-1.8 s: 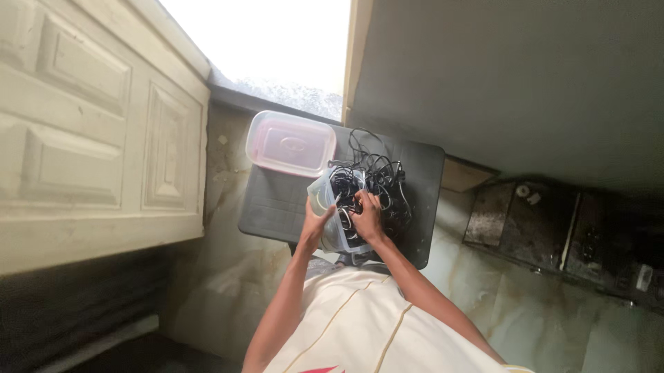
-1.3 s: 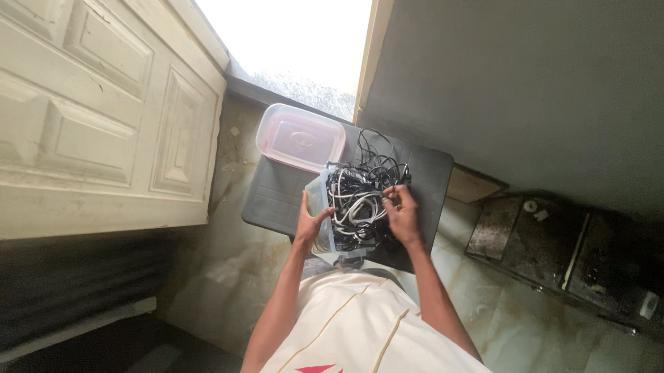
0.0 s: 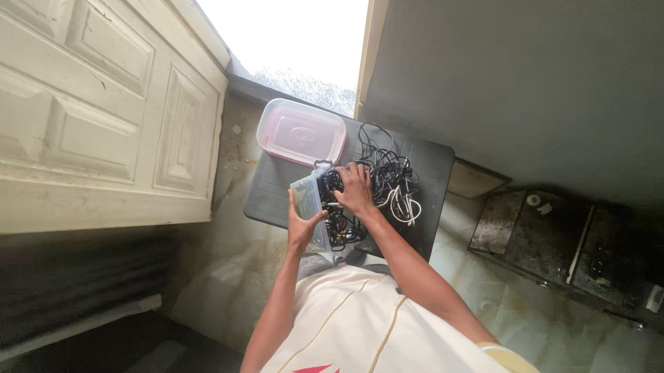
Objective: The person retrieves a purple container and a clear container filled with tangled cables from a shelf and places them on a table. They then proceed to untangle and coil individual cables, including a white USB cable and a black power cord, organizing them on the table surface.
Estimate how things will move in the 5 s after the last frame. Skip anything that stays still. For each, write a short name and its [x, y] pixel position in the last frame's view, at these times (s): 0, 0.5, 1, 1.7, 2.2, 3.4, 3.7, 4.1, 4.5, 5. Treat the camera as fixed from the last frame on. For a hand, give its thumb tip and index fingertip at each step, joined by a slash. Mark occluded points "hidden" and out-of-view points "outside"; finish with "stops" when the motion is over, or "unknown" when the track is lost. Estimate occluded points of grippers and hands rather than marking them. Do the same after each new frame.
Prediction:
tangled bunch of black cables: [369, 193] [359, 193] [362, 192] [369, 192] [375, 191] [381, 188] [383, 187] [380, 184] [390, 191] [384, 191]
white charger plug: hidden hidden hidden hidden [330, 221] [328, 217] [328, 217] [328, 217] [333, 216] [343, 213]
white USB cable: [399, 204] [380, 213] [394, 213] [394, 199] [394, 199] hidden hidden hidden hidden hidden
left hand: [328, 215]/[288, 190] [323, 208]/[289, 194] [320, 207]/[290, 196] [321, 214]/[286, 194] [322, 216]/[286, 195] [314, 211]/[280, 195] [313, 211]/[280, 194] [311, 212]/[276, 193] [321, 213]/[285, 187] [317, 209]/[284, 191]
right hand: [336, 191]/[338, 171] [364, 182]/[369, 178] [419, 178]/[422, 174] [437, 178]/[437, 168] [335, 212]/[335, 198] [433, 187]/[444, 177] [393, 198]/[396, 178] [406, 200]/[411, 183] [342, 210]/[335, 188] [380, 181]/[374, 177]

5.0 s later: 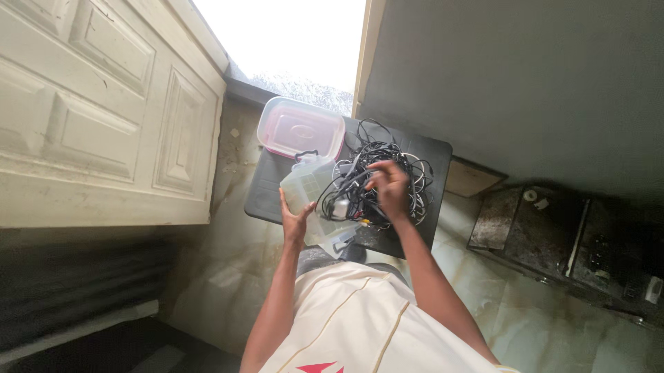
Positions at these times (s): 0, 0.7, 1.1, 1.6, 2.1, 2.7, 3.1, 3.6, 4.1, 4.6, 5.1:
clear plastic container: [315, 202] [317, 203] [319, 203] [319, 205] [314, 207] [317, 211] [312, 207] [309, 194] [316, 182] [306, 147] [312, 142]
tangled bunch of black cables: [380, 182] [378, 182] [387, 180] [385, 179] [383, 177] [388, 173] [385, 169] stops
white charger plug: [340, 208] hidden hidden hidden [308, 202] stops
white USB cable: hidden hidden [355, 203] [355, 174] [350, 162] stops
left hand: [315, 205]/[281, 189] [312, 203]/[280, 188] [311, 201]/[280, 189] [313, 202]/[279, 192] [310, 204]/[276, 196] [309, 212]/[278, 194] [295, 209]/[271, 193] [285, 191]/[266, 172] [287, 184]/[279, 166] [286, 163]/[274, 152] [265, 134]/[257, 117]
right hand: [376, 173]/[369, 169] [403, 186]/[408, 170] [370, 216]/[354, 200] [393, 188]/[396, 173] [389, 191]/[394, 171] [348, 198]/[335, 178] [355, 178]/[361, 173] [346, 184]/[353, 171] [334, 193]/[338, 183] [323, 163]/[352, 152] [339, 145]/[351, 125]

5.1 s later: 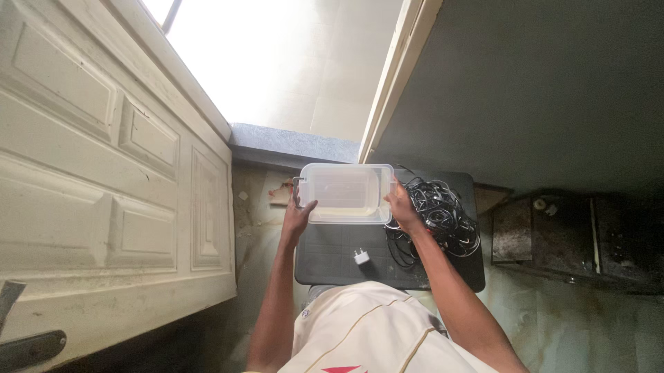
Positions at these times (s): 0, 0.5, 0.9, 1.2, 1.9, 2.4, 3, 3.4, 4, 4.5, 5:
white charger plug: [361, 258] [361, 258] [361, 258] [361, 258] [357, 252] [359, 241] [393, 259] [399, 259] [379, 256] [361, 242] [372, 237]
left hand: [316, 202]/[299, 186] [316, 199]/[303, 191] [310, 194]/[303, 188] [309, 194]/[301, 182] [342, 263]/[342, 257] [352, 261]/[345, 239] [383, 266]/[386, 253] [387, 265]/[391, 252] [373, 263]/[371, 249] [357, 251]/[354, 239] [370, 244]/[371, 228]
right hand: [386, 196]/[390, 174] [385, 192]/[383, 184] [379, 201]/[382, 188] [373, 198]/[376, 186] [364, 260]/[357, 247] [364, 247]/[366, 240] [391, 271]/[407, 239] [392, 277]/[406, 241] [394, 223]/[400, 213] [405, 215]/[403, 215] [391, 234]/[395, 229]

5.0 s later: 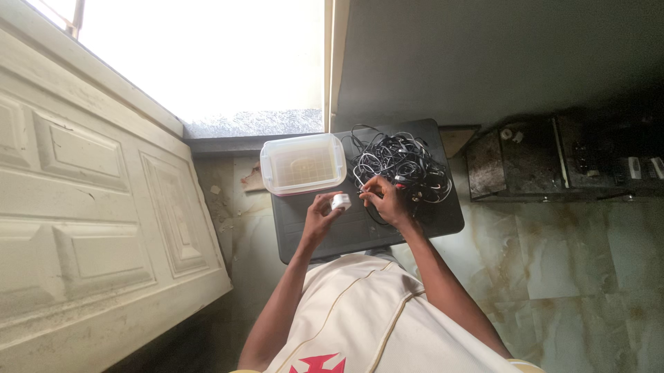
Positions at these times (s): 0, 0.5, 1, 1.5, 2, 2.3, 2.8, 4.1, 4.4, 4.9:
white charger plug: [340, 202] [338, 203] [325, 202] [342, 208] [330, 219] [314, 229] [295, 224] [284, 217] stops
white USB cable: [366, 174] [365, 178] [369, 172] [360, 178] [346, 178] [337, 181] [353, 187] [347, 187] [361, 156] [399, 143]
left hand: [343, 209]/[341, 193] [343, 209]/[342, 190] [324, 205]/[323, 196] [339, 211]/[343, 203] [329, 222]/[327, 213] [313, 232]/[309, 225] [294, 228]/[288, 221] [336, 228]/[336, 221] [347, 199]/[348, 192] [373, 164]/[375, 154]
right hand: [361, 195]/[363, 189] [349, 204]/[351, 200] [399, 176]/[395, 174] [350, 207]/[347, 200] [331, 222]/[336, 215] [318, 231]/[322, 226] [300, 226]/[301, 227] [350, 183]/[352, 179] [369, 149]/[367, 152] [421, 139]/[411, 146]

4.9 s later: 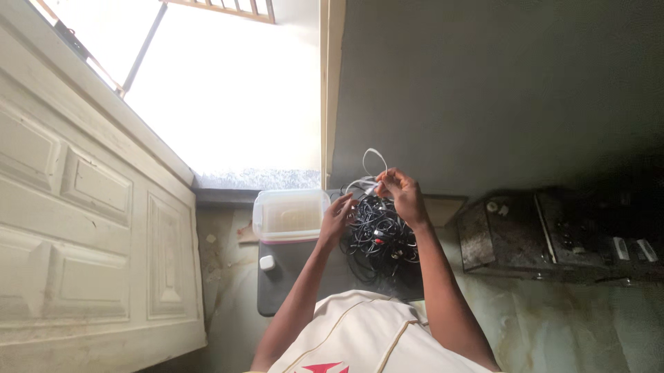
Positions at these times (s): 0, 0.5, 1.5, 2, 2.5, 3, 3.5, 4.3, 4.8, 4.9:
white USB cable: [369, 180] [368, 186] [398, 212] [388, 235] [366, 247] [359, 223] [368, 253] [346, 232] [361, 230] [356, 215]
left hand: [350, 201]/[354, 194] [363, 183]/[371, 174] [389, 203]/[395, 207] [387, 234]/[391, 231] [358, 232]/[362, 229] [333, 221]/[339, 218] [288, 228]/[301, 226] [318, 241]/[322, 239] [304, 242]/[304, 241] [308, 243]/[307, 242]
right hand: [384, 175]/[377, 181] [380, 232]/[373, 228] [424, 208]/[416, 207] [400, 236]/[402, 235] [381, 240]/[376, 236] [401, 220]/[394, 214] [458, 226]/[459, 215] [369, 235]/[365, 232] [417, 216]/[414, 214] [400, 223]/[406, 211]

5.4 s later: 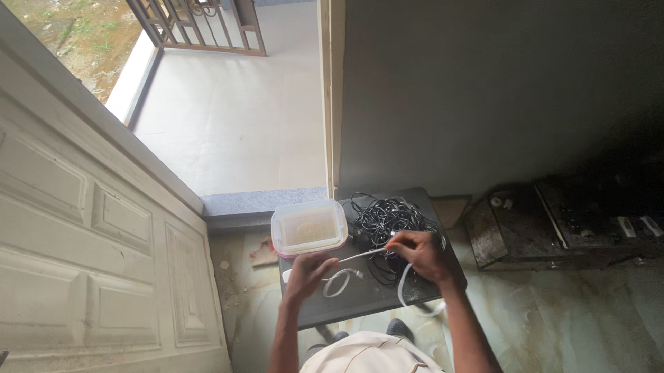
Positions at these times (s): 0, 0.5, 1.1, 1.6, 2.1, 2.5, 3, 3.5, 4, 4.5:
white USB cable: [365, 254] [386, 243] [394, 239] [395, 253] [384, 255] [375, 238] [363, 234] [353, 230] [353, 235] [360, 261]
left hand: [335, 261]/[335, 264] [285, 267]/[283, 285] [297, 279]/[298, 277] [314, 309]/[314, 282] [362, 237]/[368, 239] [329, 239]/[335, 242] [346, 245]/[350, 239] [344, 233]/[351, 223] [338, 238]/[348, 230] [347, 248]/[354, 240]
right hand: [388, 248]/[387, 248] [455, 215]/[456, 217] [481, 204]/[482, 210] [452, 211]/[449, 215] [389, 249]/[385, 243] [423, 245]/[419, 244] [386, 221]/[386, 221] [367, 239]/[368, 236] [382, 230]/[367, 228] [368, 230]/[363, 222]

